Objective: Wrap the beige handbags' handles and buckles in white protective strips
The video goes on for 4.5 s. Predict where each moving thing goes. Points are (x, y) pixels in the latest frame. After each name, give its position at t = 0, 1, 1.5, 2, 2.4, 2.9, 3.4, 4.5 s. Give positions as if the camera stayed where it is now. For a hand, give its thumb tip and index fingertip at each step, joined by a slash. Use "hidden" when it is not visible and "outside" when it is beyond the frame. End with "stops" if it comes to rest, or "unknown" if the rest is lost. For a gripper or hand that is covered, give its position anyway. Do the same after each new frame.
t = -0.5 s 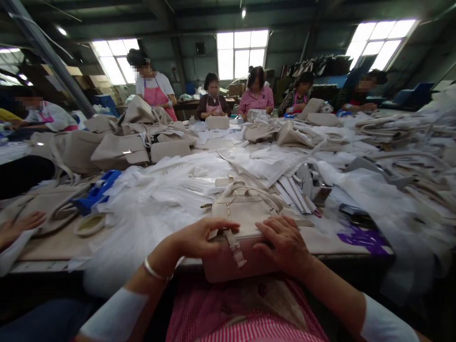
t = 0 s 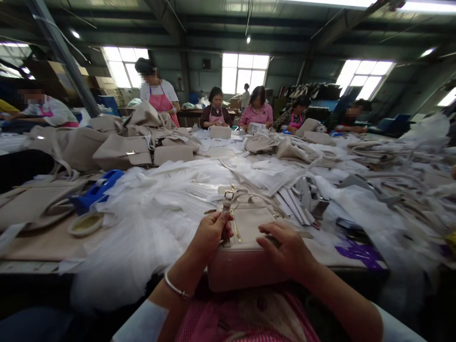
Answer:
beige handbag with gold buckles: (246, 239) (252, 233) (261, 224) (268, 223) (268, 237) (247, 256) (248, 256) (254, 255)
white foam protective strip: hidden hidden hidden (272, 165) (249, 206) (228, 209) (231, 214) (237, 221)
left hand: (230, 209)/(233, 219) (227, 213)/(230, 222) (238, 210)/(239, 224) (242, 210)/(240, 221) (250, 213)/(252, 212) (232, 218)/(235, 210) (232, 219)/(223, 226) (233, 212)/(237, 219)
right hand: (258, 237)/(257, 230) (257, 196)/(256, 199) (274, 184)/(271, 179) (282, 165)/(278, 162) (255, 192)/(257, 183) (236, 208)/(231, 207) (231, 211)/(229, 211) (238, 206)/(238, 208)

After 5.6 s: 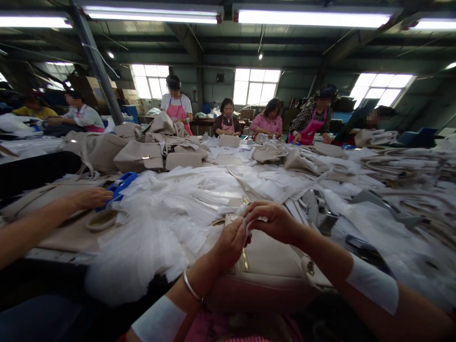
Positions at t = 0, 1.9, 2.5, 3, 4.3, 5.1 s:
beige handbag with gold buckles: (262, 260) (271, 255) (266, 262) (263, 264) (263, 262) (255, 270)
white foam protective strip: (247, 224) (255, 224) (260, 229) (256, 229) (255, 231) (256, 236)
left hand: (248, 222)/(250, 235) (254, 228)/(253, 235) (254, 235)/(255, 224) (252, 235)/(252, 238) (248, 232)/(259, 250) (247, 262)/(255, 264)
right hand: (248, 226)/(245, 226) (314, 217)/(318, 227) (259, 227)/(266, 239) (259, 232)/(258, 232) (261, 219)/(267, 229) (247, 243)/(251, 248)

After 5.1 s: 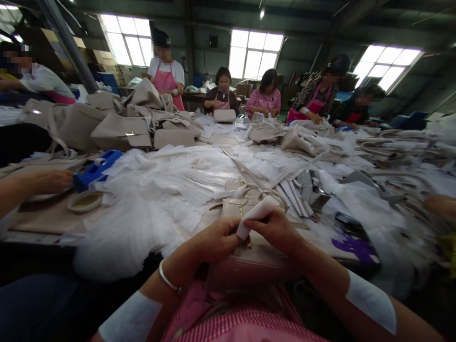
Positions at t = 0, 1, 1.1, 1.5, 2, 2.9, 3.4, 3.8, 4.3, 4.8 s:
beige handbag with gold buckles: (252, 247) (274, 231) (274, 232) (274, 233) (267, 230) (255, 245) (251, 247) (260, 241) (257, 233) (280, 228)
white foam protective strip: (254, 215) (259, 205) (260, 205) (261, 207) (258, 206) (256, 201) (256, 198) (257, 193) (235, 204) (234, 205)
left hand: (245, 239)/(253, 241) (251, 217)/(241, 232) (251, 216)/(242, 232) (246, 220)/(242, 235) (243, 219)/(241, 229) (239, 221)/(242, 225) (247, 217)/(252, 215) (249, 210)/(250, 221) (234, 207)/(227, 225) (280, 217)/(273, 202)

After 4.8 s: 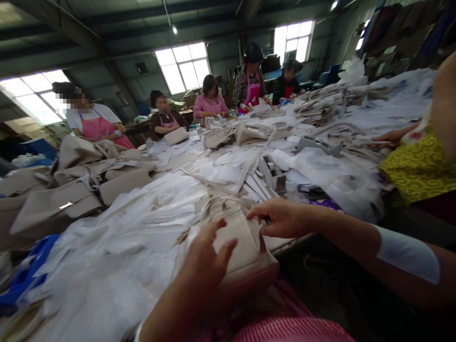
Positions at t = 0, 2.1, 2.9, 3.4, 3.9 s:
beige handbag with gold buckles: (235, 249) (215, 250) (213, 243) (210, 242) (206, 240)
white foam protective strip: hidden hidden hidden (221, 171) (235, 185)
left hand: (230, 239)/(224, 222) (248, 238)/(254, 254) (246, 240)/(251, 257) unknown
right hand: (266, 230)/(248, 221) (271, 169)/(270, 167) (238, 187)/(236, 187) (223, 178)/(225, 176) (247, 188)/(248, 189)

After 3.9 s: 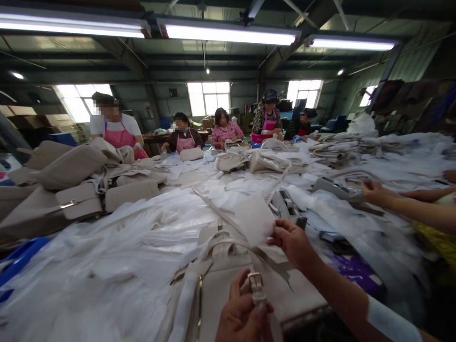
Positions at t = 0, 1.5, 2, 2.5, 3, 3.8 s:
beige handbag with gold buckles: (222, 290) (227, 321) (223, 326) (223, 330) (220, 334) (221, 335)
white foam protective strip: (254, 219) (274, 293) (276, 310) (272, 309) (271, 307) (266, 306)
left hand: (267, 306)/(273, 311) (267, 309)/(261, 289) (275, 297)/(267, 281) (273, 307)/(279, 296) (271, 302)/(272, 295) (265, 297)/(269, 305)
right hand: (269, 227)/(269, 226) (268, 285)/(263, 280) (269, 294)/(264, 295) (272, 299)/(272, 306) (267, 287)/(274, 299) (268, 293)/(285, 310)

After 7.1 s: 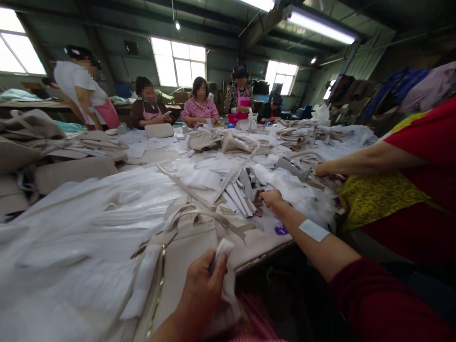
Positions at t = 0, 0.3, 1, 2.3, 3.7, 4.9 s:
beige handbag with gold buckles: (185, 271) (178, 286) (178, 284) (174, 281) (179, 283) (186, 271)
white foam protective strip: (222, 253) (223, 254) (231, 255) (219, 262) (236, 257) (234, 252)
left hand: (229, 253)/(228, 267) (226, 255)/(226, 268) (225, 264)/(226, 253) (222, 251)/(228, 260) (236, 276)/(238, 293) (234, 274)/(235, 294)
right hand: (259, 188)/(261, 194) (254, 203)/(257, 208) (227, 252)/(236, 264) (224, 246)/(229, 258) (240, 235)/(243, 246) (255, 207)/(252, 211)

